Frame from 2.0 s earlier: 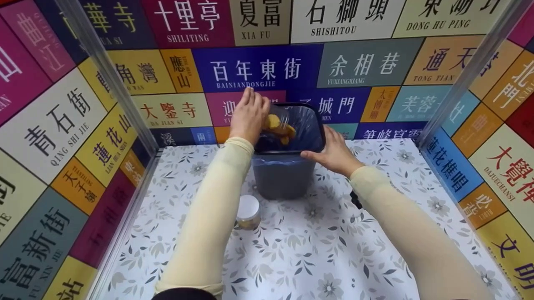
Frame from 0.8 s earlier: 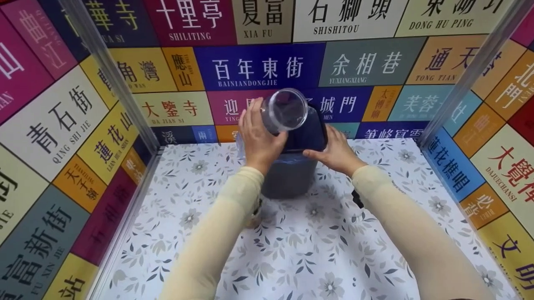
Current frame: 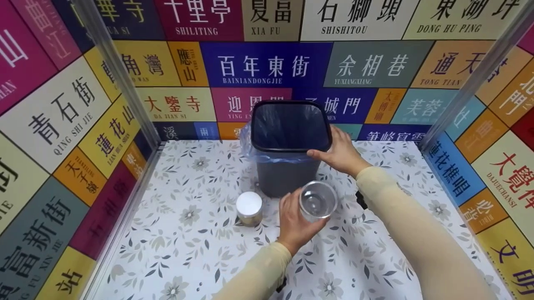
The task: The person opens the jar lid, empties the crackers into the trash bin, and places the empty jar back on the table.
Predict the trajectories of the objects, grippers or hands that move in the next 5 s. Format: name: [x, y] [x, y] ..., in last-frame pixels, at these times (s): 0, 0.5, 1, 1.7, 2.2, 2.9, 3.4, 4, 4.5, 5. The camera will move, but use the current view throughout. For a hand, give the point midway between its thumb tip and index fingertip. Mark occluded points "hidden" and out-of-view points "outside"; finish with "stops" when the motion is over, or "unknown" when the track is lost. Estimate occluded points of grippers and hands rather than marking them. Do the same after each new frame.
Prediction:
large clear plastic jar: [315, 203] [322, 216] stops
left hand: [322, 198] [325, 219] [321, 219] [309, 222] [238, 208] [254, 208] [255, 209] [256, 208] [252, 205] [251, 207]

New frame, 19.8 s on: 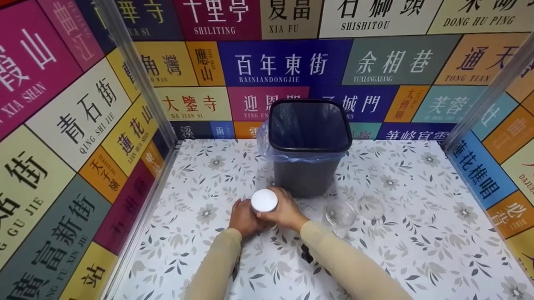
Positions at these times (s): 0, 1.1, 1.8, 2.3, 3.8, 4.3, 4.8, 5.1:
small clear plastic jar: [263, 214] [265, 210] [266, 210] [265, 209] [258, 206] [226, 174] [233, 129] [253, 113]
round silver-white jar lid: [264, 200] [290, 237] [291, 244] stops
left hand: [268, 208] [270, 210] [270, 210] [270, 209] [263, 205] [234, 174] [240, 131] [256, 114]
right hand: [269, 197] [296, 233] [298, 240] [298, 239] unknown

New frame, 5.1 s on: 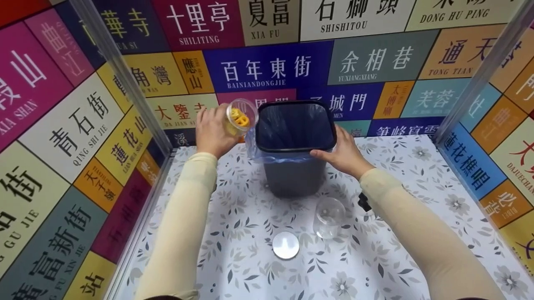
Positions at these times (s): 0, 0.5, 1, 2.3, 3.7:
small clear plastic jar: [239, 118] [273, 117] [286, 125] [286, 119] [244, 191]
left hand: [242, 118] [267, 113] [287, 113] [282, 107] [250, 190]

